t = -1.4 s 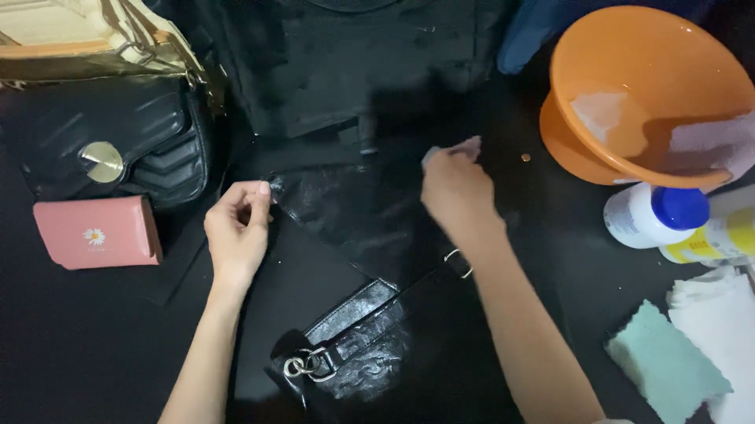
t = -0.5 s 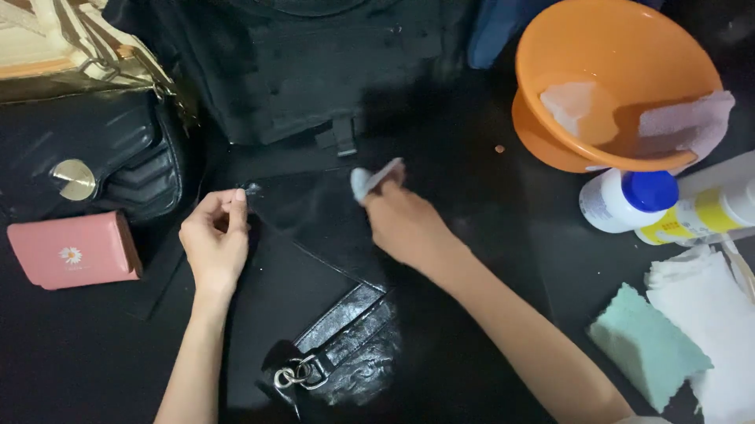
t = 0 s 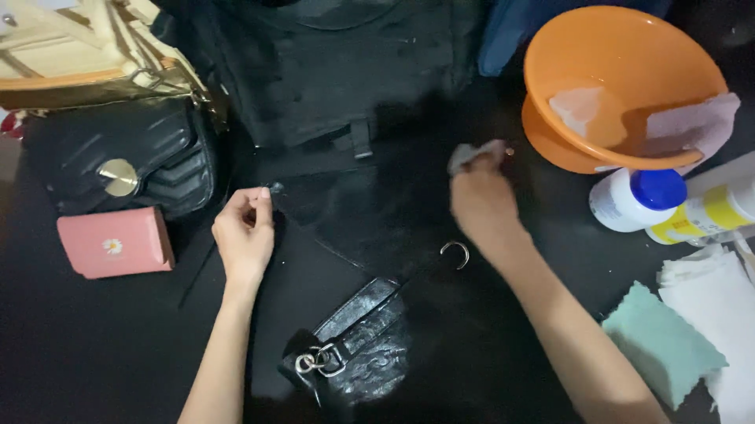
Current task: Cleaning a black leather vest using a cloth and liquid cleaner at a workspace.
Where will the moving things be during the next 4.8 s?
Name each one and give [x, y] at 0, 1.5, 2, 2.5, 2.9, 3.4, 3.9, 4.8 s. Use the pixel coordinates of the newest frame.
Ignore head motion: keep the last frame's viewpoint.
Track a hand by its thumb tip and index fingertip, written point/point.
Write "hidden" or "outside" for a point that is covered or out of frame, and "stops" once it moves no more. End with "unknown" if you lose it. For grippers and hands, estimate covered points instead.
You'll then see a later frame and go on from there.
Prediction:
small pale pink cloth: [475, 155] [533, 150] [535, 153] [522, 162] [527, 158] [514, 168] [506, 171] [383, 184]
left hand: [259, 192]/[269, 197] [267, 187]/[272, 192] stops
right hand: [467, 193]/[470, 189] [518, 175]/[523, 168] [519, 186]/[522, 178] [506, 202]/[516, 194] [518, 193]/[524, 191] [497, 195]/[503, 199] [496, 206]/[502, 206] [379, 219]/[381, 218]

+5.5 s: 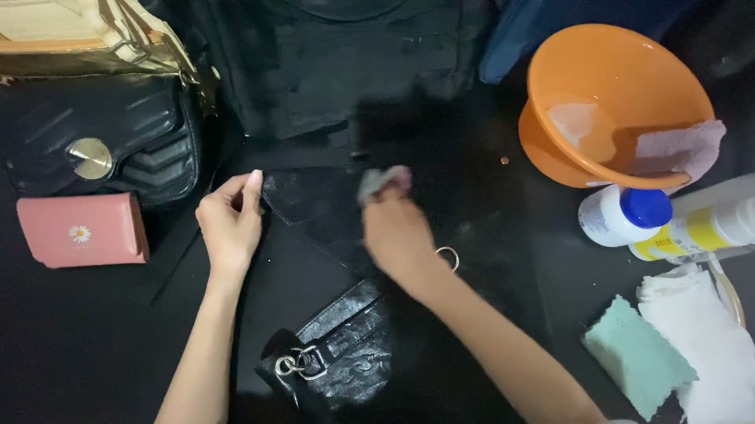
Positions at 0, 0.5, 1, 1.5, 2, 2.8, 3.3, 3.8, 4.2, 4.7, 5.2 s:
small pale pink cloth: [383, 183] [399, 194] [302, 206] [326, 220] [327, 232] [331, 215] [306, 216] [443, 191] [314, 203] [451, 174] [340, 203]
right hand: [376, 217]/[376, 217] [398, 233]/[399, 228] [314, 236]/[308, 231] [343, 248]/[340, 249] [347, 260]/[343, 262] [341, 240]/[344, 245] [310, 242]/[307, 237] [433, 222]/[438, 232] [318, 232]/[316, 228] [442, 205]/[444, 215] [341, 234]/[338, 225]

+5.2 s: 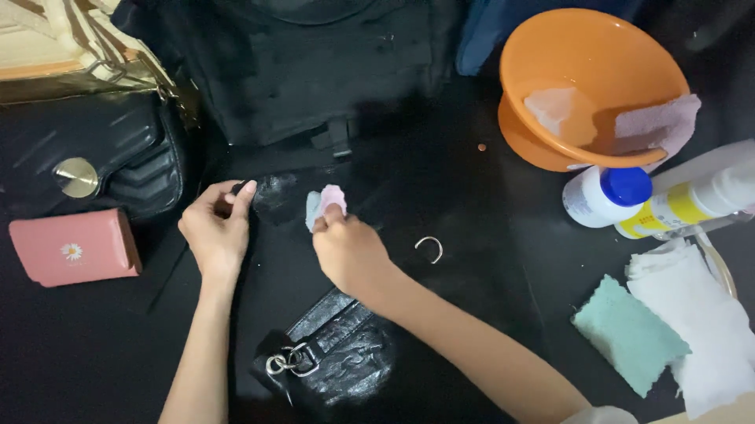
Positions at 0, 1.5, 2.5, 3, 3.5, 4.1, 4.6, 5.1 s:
small pale pink cloth: [324, 204] [504, 181] [508, 168] [508, 174] [462, 199] [365, 224] [473, 200] [341, 223]
right hand: [328, 234]/[324, 226] [493, 214]/[497, 210] [502, 203]/[501, 202] [491, 212]/[494, 208] [460, 244]/[459, 241] [378, 265]/[371, 262] [476, 245]/[477, 249] [361, 252]/[352, 252]

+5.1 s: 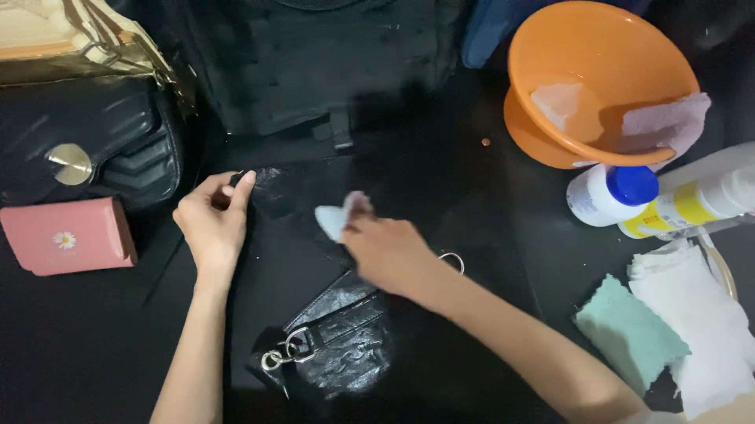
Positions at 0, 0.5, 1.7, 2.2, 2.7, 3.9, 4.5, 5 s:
small pale pink cloth: [343, 216] [443, 208] [368, 240] [378, 222] [467, 211] [420, 236] [515, 197] [511, 219]
right hand: [363, 245]/[353, 245] [457, 243]/[447, 245] [393, 265]/[385, 271] [398, 252]/[395, 257] [478, 242]/[473, 252] [434, 266]/[428, 275] [515, 237]/[515, 239] [501, 259]/[510, 246]

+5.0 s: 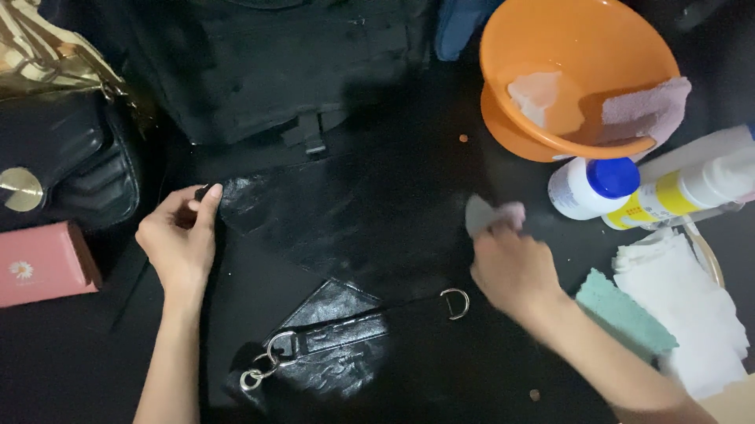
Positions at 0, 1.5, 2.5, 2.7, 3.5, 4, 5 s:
small pale pink cloth: [492, 217] [339, 237] [503, 212] [383, 244] [482, 243] [479, 234] [505, 248]
right hand: [483, 258]/[492, 244] [351, 286]/[345, 271] [504, 256]/[506, 256] [391, 285]/[392, 285] [510, 271]/[517, 280] [500, 265]/[513, 272] [521, 281]/[515, 274]

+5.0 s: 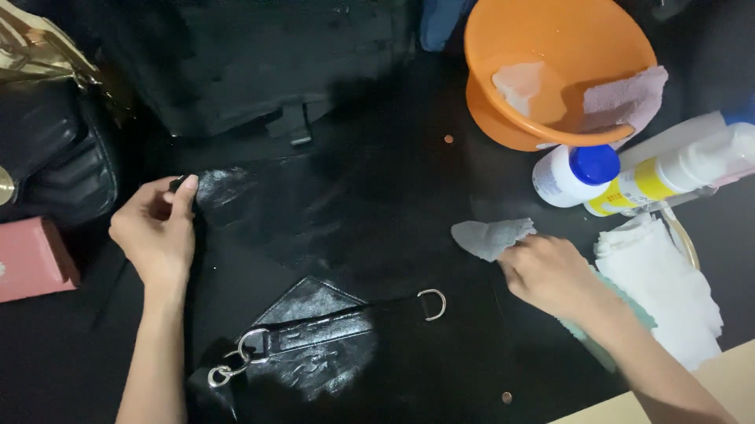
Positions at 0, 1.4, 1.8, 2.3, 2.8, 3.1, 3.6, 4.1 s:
small pale pink cloth: [492, 237] [351, 228] [411, 209] [434, 216] [343, 229] [286, 214] [365, 213] [486, 219]
black leather vest with buckled strap: [342, 264] [351, 250] stops
left hand: [187, 180]/[183, 180] [333, 281]/[309, 232] [325, 269]/[295, 223] [321, 263]/[299, 229] [312, 251]/[230, 211] [307, 253]/[232, 213] stops
right hand: [508, 268]/[502, 262] [370, 249]/[379, 262] [421, 234]/[433, 248] [456, 247]/[459, 259] [360, 253]/[359, 254] [303, 233]/[316, 241] [388, 241]/[382, 234] [501, 254]/[490, 240]

